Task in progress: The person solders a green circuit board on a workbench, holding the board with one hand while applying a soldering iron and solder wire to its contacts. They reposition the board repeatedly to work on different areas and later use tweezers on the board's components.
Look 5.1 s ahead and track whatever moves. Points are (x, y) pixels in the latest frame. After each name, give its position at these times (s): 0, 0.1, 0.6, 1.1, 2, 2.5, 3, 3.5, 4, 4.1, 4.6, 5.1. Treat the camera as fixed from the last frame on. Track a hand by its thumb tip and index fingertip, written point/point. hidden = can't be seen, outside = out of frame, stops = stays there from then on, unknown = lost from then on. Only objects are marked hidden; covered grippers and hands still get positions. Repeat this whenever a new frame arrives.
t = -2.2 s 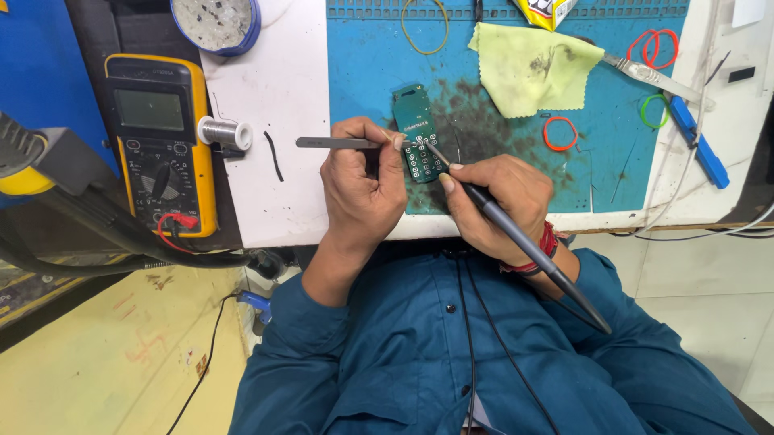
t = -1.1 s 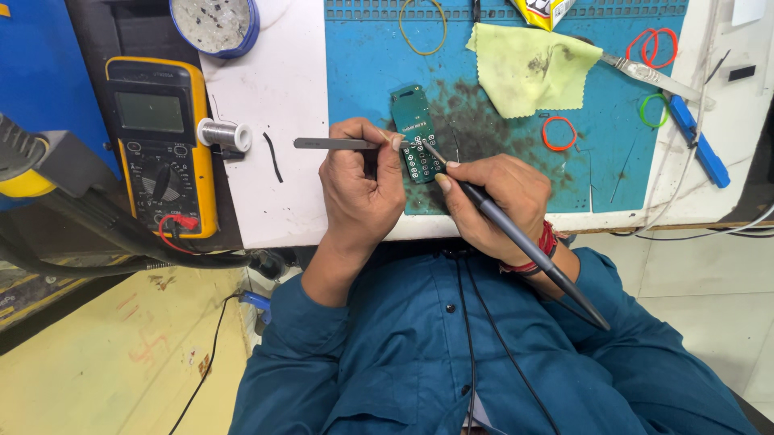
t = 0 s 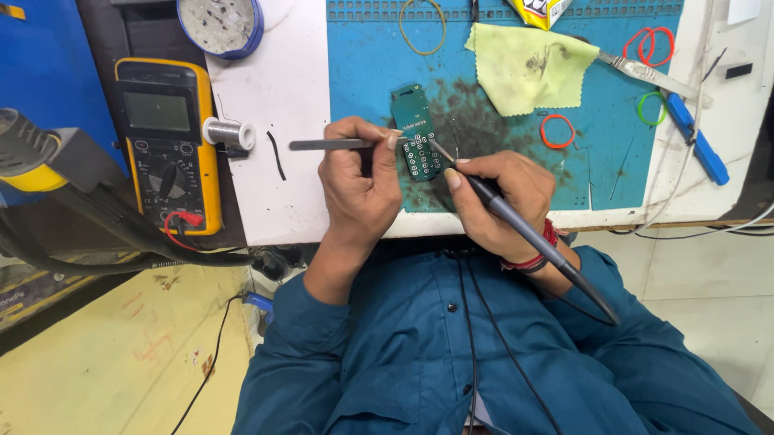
green circuit board: (416, 132) (416, 132) (416, 132) (331, 164) (289, 167) (204, 146) stops
metal tweezers: (351, 144) (345, 141) (261, 145) (263, 172) (246, 173) (227, 170) (222, 155) (222, 152) (219, 149) (216, 150) (212, 151) (208, 152)
grey soldering iron: (504, 210) (503, 207) (424, 220) (374, 223) (419, 192) (404, 232) (385, 224) (370, 235) (364, 233) (360, 234) (358, 236) (354, 237)
left hand: (393, 134)/(375, 130) (387, 131)/(372, 127) (298, 146)/(280, 142) (303, 164)/(283, 166) (290, 157)/(267, 159) (271, 155)/(249, 152) (266, 146)/(244, 142) (267, 143)/(242, 142) (264, 141)/(239, 137) (264, 141)/(236, 137) (260, 141)/(233, 137) (255, 143)/(231, 140)
right hand: (451, 171)/(464, 164) (449, 172)/(464, 162) (373, 184)/(374, 163) (335, 217)/(339, 160) (375, 168)/(411, 120) (357, 192)/(365, 181) (340, 189)/(347, 181) (331, 194)/(338, 187) (328, 193)/(332, 186) (327, 194)/(328, 188) (324, 195)/(323, 189) (319, 197)/(321, 190)

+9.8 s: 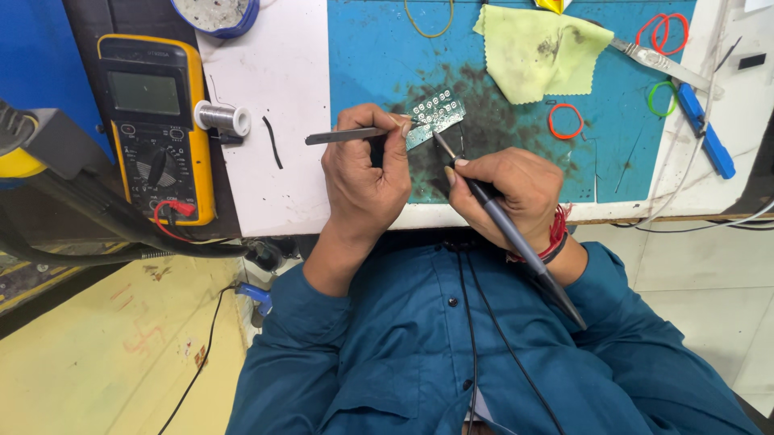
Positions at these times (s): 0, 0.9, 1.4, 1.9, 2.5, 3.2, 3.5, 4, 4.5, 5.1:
grey soldering iron: (493, 210) (493, 210) (493, 209) (494, 209) (494, 209) (498, 207) (496, 207) (497, 205) (496, 202) (509, 203)
right hand: (451, 173)/(464, 168) (448, 175)/(461, 168) (450, 174)/(462, 168) (451, 173)/(463, 168) (452, 175)/(464, 169) (453, 171)/(466, 165) (451, 172)/(463, 166) (451, 171)/(463, 166) (451, 169)/(463, 161) (461, 165)/(477, 157)

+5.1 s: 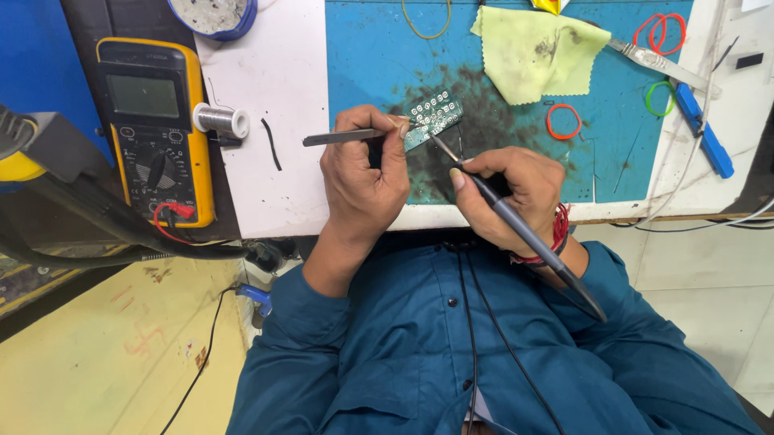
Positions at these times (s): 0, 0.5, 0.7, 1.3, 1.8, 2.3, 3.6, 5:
metal tweezers: (360, 134) (360, 134) (361, 136) (365, 146) (368, 151) (370, 145) (370, 124) (373, 124)
grey soldering iron: (504, 210) (519, 208) (541, 202) (522, 247) (522, 245) (552, 221) (512, 190) (519, 189)
left hand: (400, 126)/(384, 122) (400, 124)/(387, 122) (400, 127)/(384, 123) (402, 138)/(387, 134) (407, 143)/(391, 139) (406, 135)/(395, 131) (408, 116)/(392, 106) (411, 115)/(398, 106)
right hand: (457, 172)/(472, 165) (478, 164)/(492, 163) (497, 154)/(512, 155) (485, 205)/(495, 198) (495, 200)/(503, 194) (509, 175)/(519, 175) (468, 158)/(480, 153) (476, 156)/(488, 151)

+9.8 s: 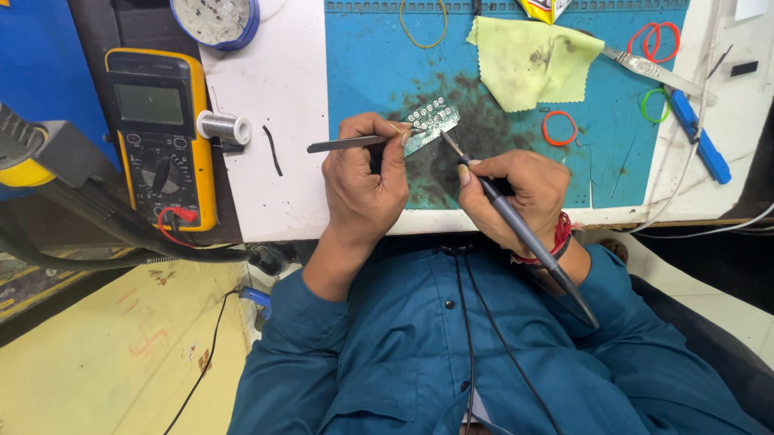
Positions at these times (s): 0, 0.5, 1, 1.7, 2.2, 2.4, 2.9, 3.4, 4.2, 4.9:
metal tweezers: (364, 140) (363, 141) (365, 141) (366, 142) (365, 141) (366, 141) (366, 141) (364, 142) (364, 163) (363, 183)
grey soldering iron: (503, 208) (503, 208) (503, 207) (501, 206) (496, 209) (492, 211) (489, 213) (488, 214) (546, 248) (577, 265)
left hand: (401, 133)/(385, 125) (402, 134)/(387, 126) (402, 133)/(387, 125) (404, 133)/(389, 127) (404, 134)/(389, 128) (403, 133)/(390, 127) (404, 133)/(391, 127) (404, 133)/(389, 127) (406, 159)/(395, 155) (415, 175)/(401, 168)
right hand: (465, 170)/(477, 167) (465, 171)/(478, 168) (466, 170)/(478, 167) (463, 170)/(477, 166) (461, 174)/(478, 168) (460, 174)/(475, 169) (458, 176)/(472, 174) (458, 178)/(473, 175) (509, 202)/(522, 202) (517, 231)/(527, 225)

